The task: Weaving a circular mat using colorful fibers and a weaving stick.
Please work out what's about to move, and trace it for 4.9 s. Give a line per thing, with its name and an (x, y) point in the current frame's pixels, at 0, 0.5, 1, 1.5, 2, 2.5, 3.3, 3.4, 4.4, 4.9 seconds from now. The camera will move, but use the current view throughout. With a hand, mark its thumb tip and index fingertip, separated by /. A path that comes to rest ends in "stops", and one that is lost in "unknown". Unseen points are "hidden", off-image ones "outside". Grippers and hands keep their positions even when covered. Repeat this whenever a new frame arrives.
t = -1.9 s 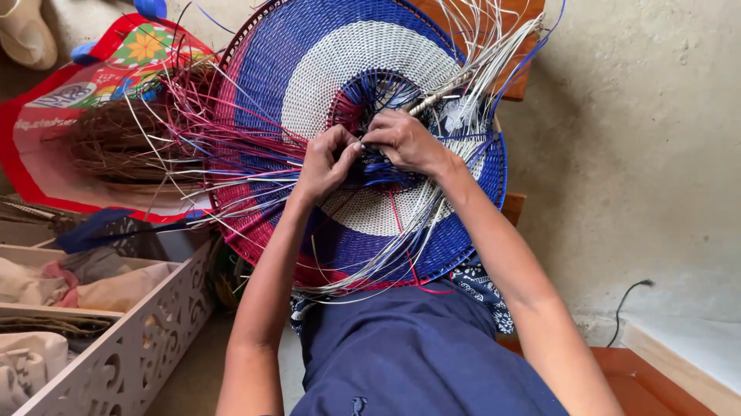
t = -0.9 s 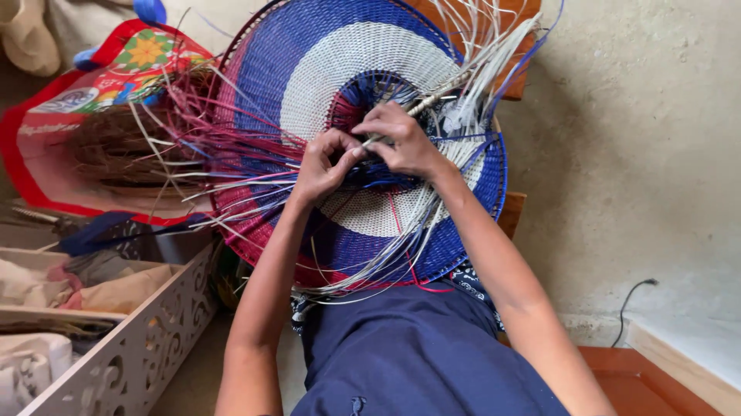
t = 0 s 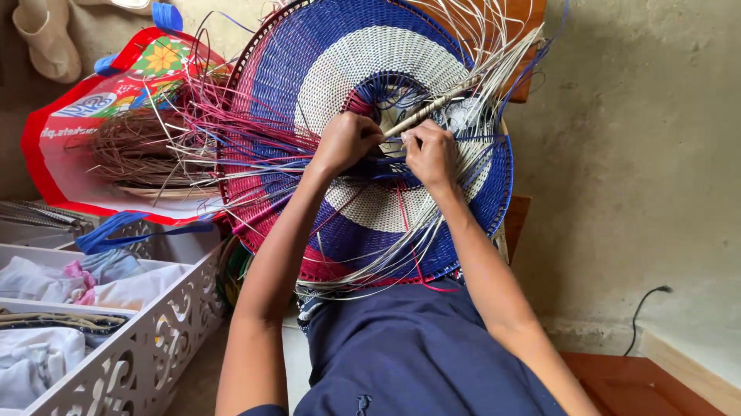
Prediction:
round woven mat: (368, 141) (364, 139) (364, 148) (380, 148) (384, 142) (384, 142) (386, 144) (387, 142) (383, 135) (382, 135)
wooden weaving stick: (447, 98) (447, 95) (447, 99) (466, 100) (473, 95) (472, 96) (476, 95) (477, 93) (471, 91) (468, 94)
left hand: (377, 141)/(378, 138) (379, 141)/(376, 139) (385, 141)/(378, 138) (402, 141)/(394, 136) (404, 137)/(396, 131) (407, 137)/(399, 132) (408, 137)/(403, 127) (407, 137)/(405, 129) (391, 129)/(393, 127) (398, 129)/(395, 103)
right hand: (405, 135)/(404, 139) (428, 133)/(425, 123) (396, 143)/(397, 135) (444, 136)/(445, 118) (399, 182)/(401, 165) (417, 142)/(413, 130) (414, 139)/(414, 139) (415, 139)/(415, 138) (403, 132)/(404, 131) (400, 134)/(404, 136)

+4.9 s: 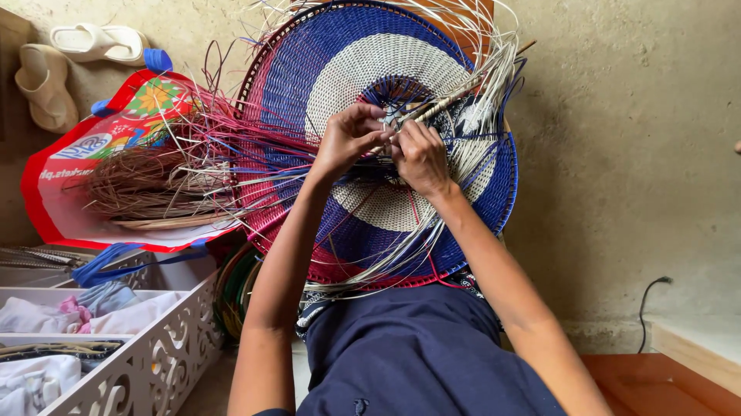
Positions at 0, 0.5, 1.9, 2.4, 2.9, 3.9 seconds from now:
left hand: (390, 136)/(385, 112) (394, 139)/(388, 115) (380, 154)/(385, 144) (381, 157)/(382, 143) (378, 158)/(380, 147) (373, 158)/(369, 149)
right hand: (392, 143)/(397, 144) (397, 147)/(397, 146) (376, 198)/(378, 209) (416, 185)/(414, 196) (407, 199)/(407, 212) (397, 145)/(398, 146)

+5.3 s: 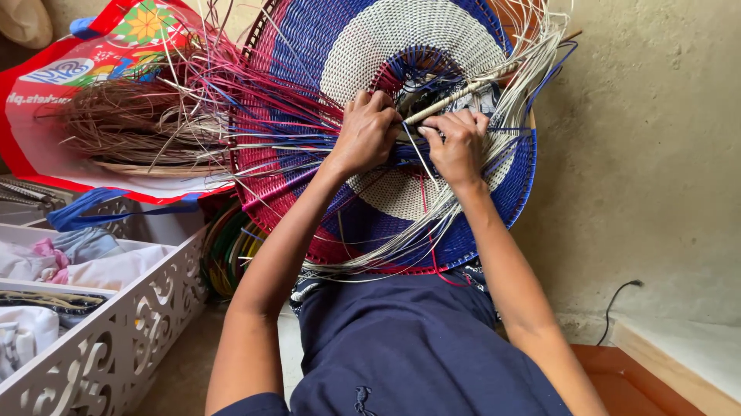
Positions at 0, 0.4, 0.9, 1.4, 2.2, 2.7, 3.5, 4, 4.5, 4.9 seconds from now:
left hand: (397, 133)/(396, 123) (398, 137)/(394, 126) (394, 135)/(392, 133) (394, 132)/(392, 129) (391, 128)/(390, 125) (463, 116)/(454, 116) (464, 124)/(458, 126) (453, 118)/(448, 122) (466, 130)/(457, 132) (463, 132)/(456, 132)
right hand: (417, 127)/(421, 124) (415, 123)/(414, 105) (393, 121)/(400, 128) (410, 125)/(408, 116) (445, 105)/(437, 78) (525, 120)/(522, 113) (484, 150)/(475, 130) (588, 125)/(559, 95) (484, 144)/(491, 117) (471, 117)/(495, 110)

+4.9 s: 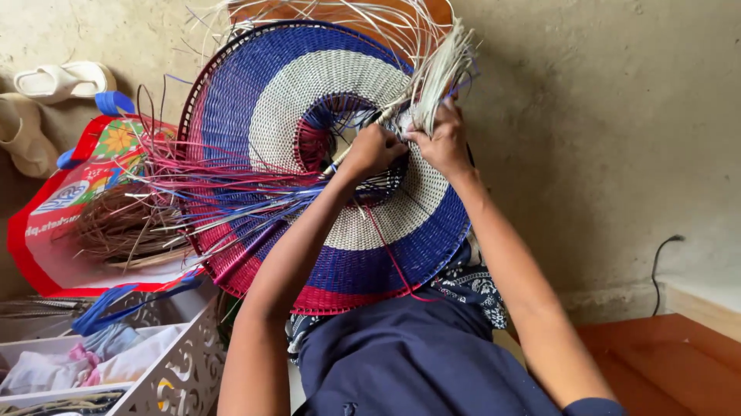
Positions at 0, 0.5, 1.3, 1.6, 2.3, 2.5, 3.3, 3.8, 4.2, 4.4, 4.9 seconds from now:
left hand: (403, 153)/(399, 154) (401, 145)/(396, 141) (403, 150)/(399, 151) (402, 149)/(399, 152) (405, 152)/(401, 152) (405, 152)/(401, 152) (403, 150)/(400, 151) (401, 150)/(398, 150) (402, 147)/(399, 121) (404, 145)/(406, 117) (404, 146)/(404, 143)
right hand: (399, 140)/(417, 127) (403, 131)/(414, 129) (401, 129)/(411, 130) (405, 144)/(418, 140) (412, 140)/(418, 135) (407, 139)/(413, 134) (406, 135)/(411, 132) (409, 141)/(414, 132) (413, 131)/(418, 127) stops

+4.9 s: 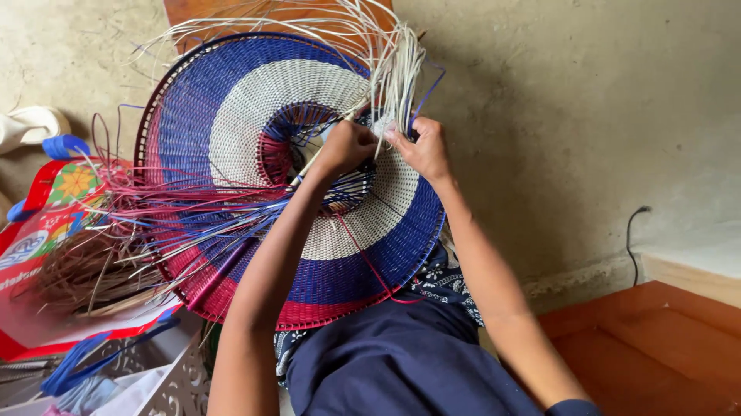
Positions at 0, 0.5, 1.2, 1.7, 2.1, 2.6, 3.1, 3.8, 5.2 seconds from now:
right hand: (386, 134)/(392, 137) (380, 138)/(394, 142) (381, 126)/(389, 120) (388, 159)/(389, 150) (388, 144)/(393, 136) (385, 128)/(392, 122) (374, 175)/(385, 157) (387, 142)/(399, 131) (397, 159)/(399, 156)

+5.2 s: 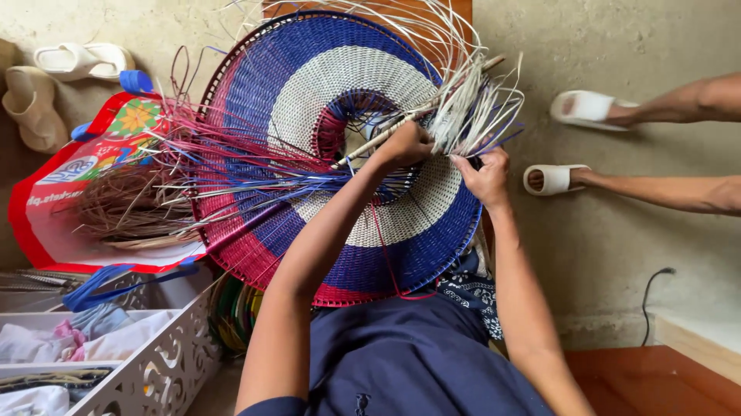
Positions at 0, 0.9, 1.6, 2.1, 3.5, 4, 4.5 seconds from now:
right hand: (452, 156)/(455, 154) (452, 158)/(456, 156) (444, 142)/(458, 141) (447, 140)/(457, 145) (444, 156)/(447, 154) (442, 155)/(448, 155) (442, 137)/(449, 132)

